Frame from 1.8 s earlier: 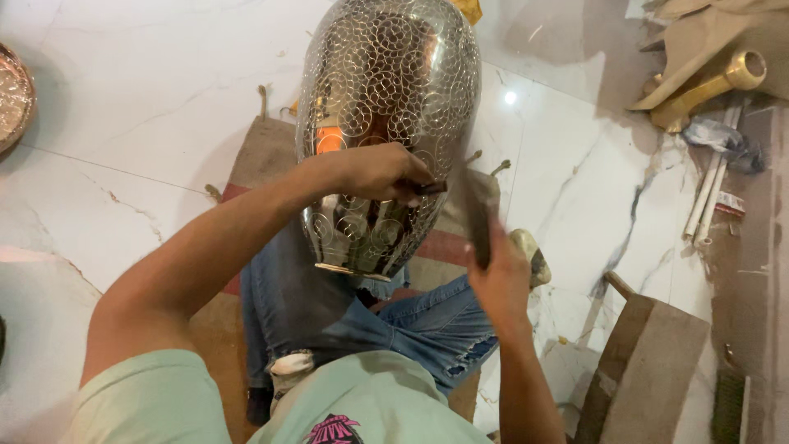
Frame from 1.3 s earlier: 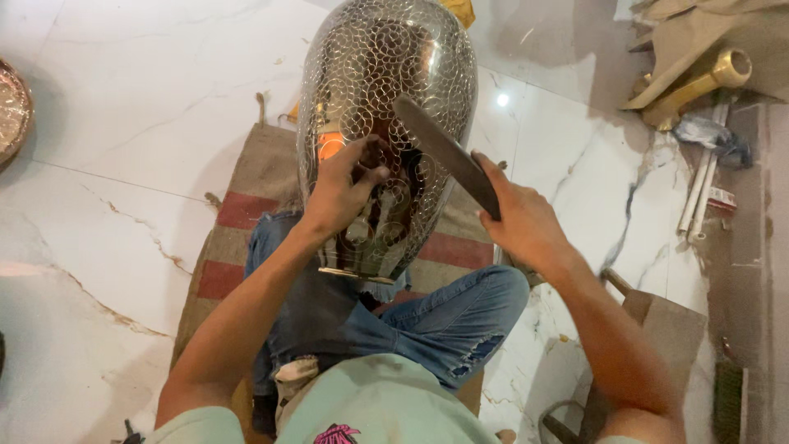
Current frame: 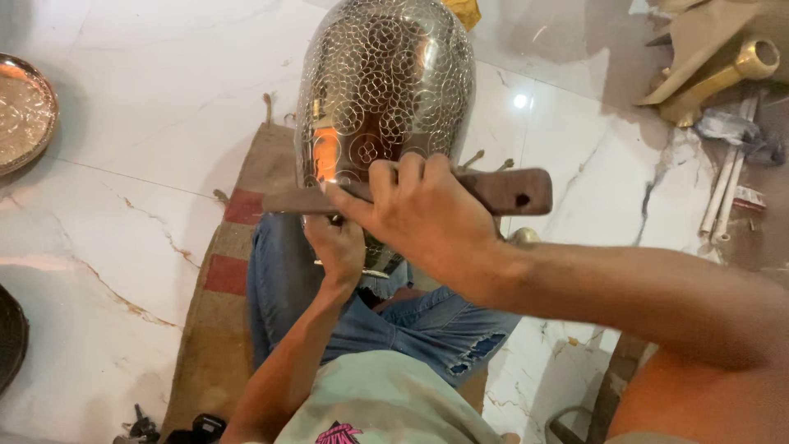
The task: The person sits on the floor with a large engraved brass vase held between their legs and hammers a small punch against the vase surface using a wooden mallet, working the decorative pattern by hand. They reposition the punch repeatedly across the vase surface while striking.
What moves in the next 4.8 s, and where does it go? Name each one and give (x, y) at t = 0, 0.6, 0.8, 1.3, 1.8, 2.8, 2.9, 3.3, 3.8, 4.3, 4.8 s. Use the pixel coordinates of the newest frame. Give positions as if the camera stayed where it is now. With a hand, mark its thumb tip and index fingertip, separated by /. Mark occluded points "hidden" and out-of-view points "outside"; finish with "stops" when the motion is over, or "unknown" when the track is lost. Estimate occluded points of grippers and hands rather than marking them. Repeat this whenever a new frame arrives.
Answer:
small dark metal punch: (337, 220) (221, 310) (225, 295) (255, 223) (424, 188) (421, 195) (394, 146) (354, 181) (363, 183) (414, 194) (414, 228)
long wooden mallet stick: (407, 196) (489, 257) (479, 295) (528, 270) (478, 264) (464, 240) (480, 225) (471, 189) (467, 159) (484, 205) (480, 280)
left hand: (343, 198)/(332, 190) (224, 297)/(215, 298) (228, 286)/(218, 284) (267, 213)/(258, 208) (412, 211)/(443, 179) (408, 208)/(417, 195) (402, 175)/(405, 153) (369, 186)/(357, 166) (376, 185)/(373, 162) (403, 213)/(424, 192) (397, 233)/(414, 230)
right hand: (388, 197)/(316, 176) (467, 281)/(500, 244) (475, 313)/(494, 285) (541, 295)/(507, 265) (445, 288)/(484, 259) (457, 277)/(486, 238) (461, 274)/(496, 228) (491, 219)/(448, 157) (479, 166)/(418, 121) (475, 248)/(506, 203) (439, 285)/(467, 276)

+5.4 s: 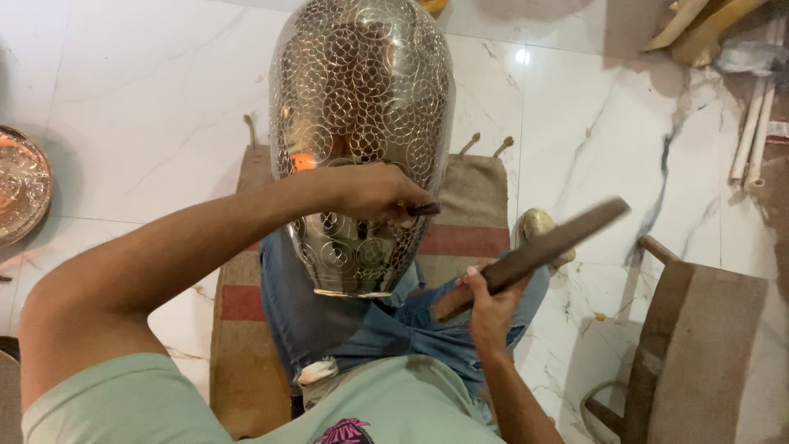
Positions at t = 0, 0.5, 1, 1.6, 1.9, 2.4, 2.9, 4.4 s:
small dark metal punch: (422, 210) (395, 186) (333, 208) (367, 186) (394, 193) (412, 225) (419, 200) (342, 213)
long wooden mallet stick: (528, 259) (478, 179) (458, 159) (472, 164) (474, 183) (501, 267) (474, 234) (456, 155)
left hand: (406, 225)/(425, 212) (393, 209)/(397, 189) (357, 205)/(339, 194) (375, 201)/(373, 182) (392, 211)/(404, 188) (397, 239)/(421, 228) (407, 218)/(427, 199) (360, 200)/(341, 190)
right hand: (474, 266)/(493, 255) (487, 226)/(505, 169) (478, 178)/(406, 137) (495, 176)/(437, 136) (482, 227)/(495, 180) (456, 276)/(488, 258) (457, 273)/(485, 235) (455, 162)/(376, 137)

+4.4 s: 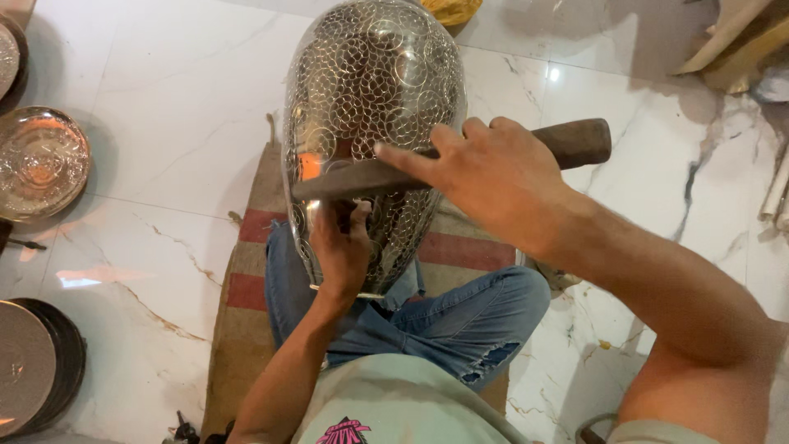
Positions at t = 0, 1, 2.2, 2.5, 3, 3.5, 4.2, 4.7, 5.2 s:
small dark metal punch: (344, 213) (413, 207) (372, 179) (343, 204) (341, 214) (368, 181) (407, 193) (421, 191) (395, 172)
long wooden mallet stick: (454, 165) (525, 223) (437, 152) (435, 169) (437, 171) (471, 165) (516, 175) (487, 245) (483, 154)
left hand: (363, 202)/(345, 191) (401, 225)/(419, 206) (386, 192)/(383, 167) (365, 201)/(354, 195) (360, 199)/(346, 193) (381, 188)/(377, 169) (405, 213)/(416, 190) (407, 206)/(429, 192) (396, 190)/(404, 171)
right hand: (453, 172)/(376, 142) (479, 249)/(510, 227) (466, 196)/(451, 134) (457, 178)/(386, 142) (437, 172)/(362, 153) (495, 177)/(436, 141) (480, 214)/(528, 167) (460, 276)/(509, 239) (482, 207)/(497, 144)

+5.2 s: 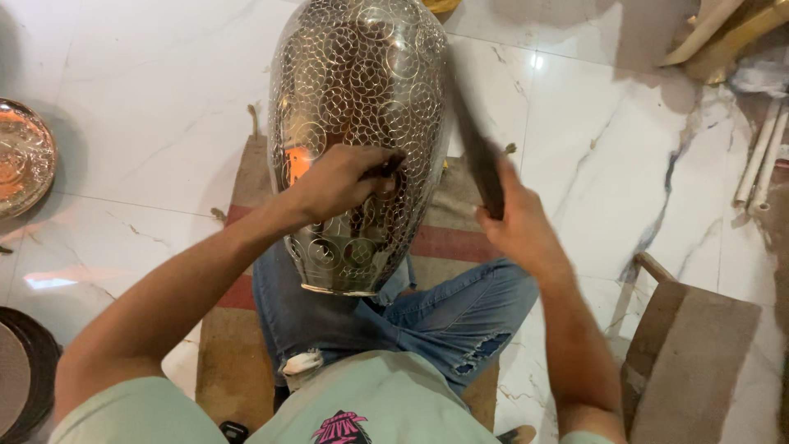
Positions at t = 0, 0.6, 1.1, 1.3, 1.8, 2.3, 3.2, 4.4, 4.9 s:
small dark metal punch: (386, 166) (330, 205) (325, 200) (331, 195) (358, 170) (360, 161) (424, 199) (412, 169) (370, 164)
long wooden mallet stick: (476, 148) (441, 171) (343, 153) (408, 153) (409, 106) (464, 169) (483, 225) (476, 199) (476, 89)
left hand: (388, 185)/(396, 166) (352, 192)/(337, 186) (349, 191)/(331, 188) (352, 186)/(339, 182) (373, 179)/(364, 162) (373, 171)/(374, 154) (406, 210)/(419, 206) (402, 186)/(419, 171) (383, 178)/(381, 152)
right hand: (474, 202)/(489, 139) (426, 178)/(342, 139) (408, 169)/(337, 140) (420, 164)/(338, 125) (481, 156)/(423, 99) (488, 202)/(462, 138) (457, 258)/(478, 242) (473, 235)/(490, 182) (476, 176)/(481, 98)

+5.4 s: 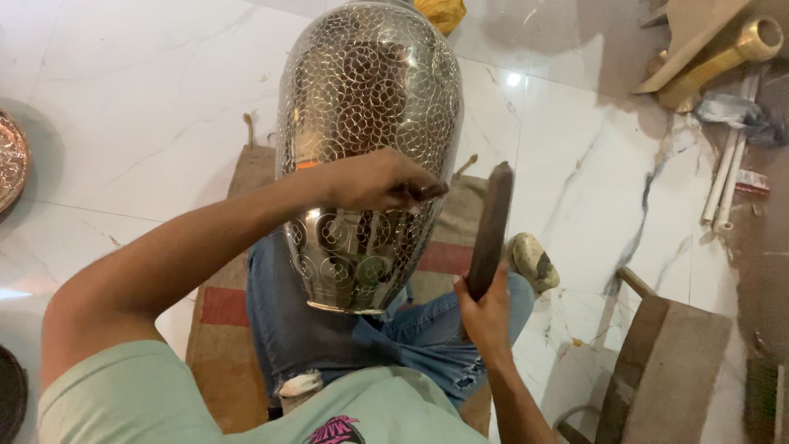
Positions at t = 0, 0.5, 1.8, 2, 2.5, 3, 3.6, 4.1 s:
small dark metal punch: (430, 191) (423, 196) (365, 175) (365, 172) (251, 176) (404, 169) (412, 174) (375, 162)
long wooden mallet stick: (488, 244) (476, 217) (455, 159) (457, 151) (422, 228) (480, 211) (517, 185) (437, 129)
left hand: (415, 213)/(434, 200) (409, 212)/(429, 198) (375, 189)/(371, 166) (376, 188)/(369, 167) (268, 171)/(256, 156) (401, 196)/(420, 159) (401, 196)/(421, 173) (382, 184)/(385, 149)
right hand: (460, 280)/(494, 240) (469, 256)/(502, 218) (463, 174)/(411, 107) (454, 171)/(395, 116) (452, 267)/(440, 212) (480, 257)/(513, 205) (492, 238)/(506, 182) (489, 177)/(460, 109)

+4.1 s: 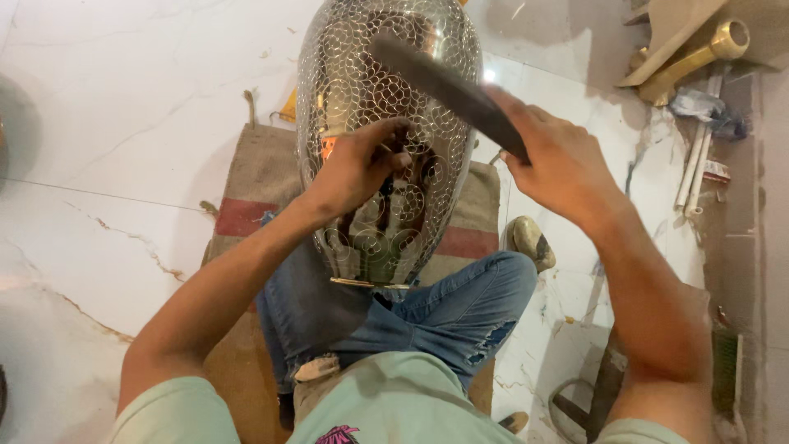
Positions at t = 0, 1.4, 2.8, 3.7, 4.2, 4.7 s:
small dark metal punch: (398, 139) (435, 178) (429, 164) (403, 157) (367, 166) (409, 160)
long wooden mallet stick: (466, 106) (494, 206) (540, 166) (491, 128) (486, 144) (491, 131)
left hand: (405, 162)/(407, 127) (422, 195)/(436, 185) (423, 187)/(439, 161) (405, 183)/(411, 156) (387, 177)/(376, 150) (413, 183)/(419, 153)
right hand: (513, 154)/(492, 85) (485, 246)/(518, 210) (500, 210)/(535, 160) (519, 190)/(512, 125) (503, 157)/(439, 109) (507, 181)/(535, 108)

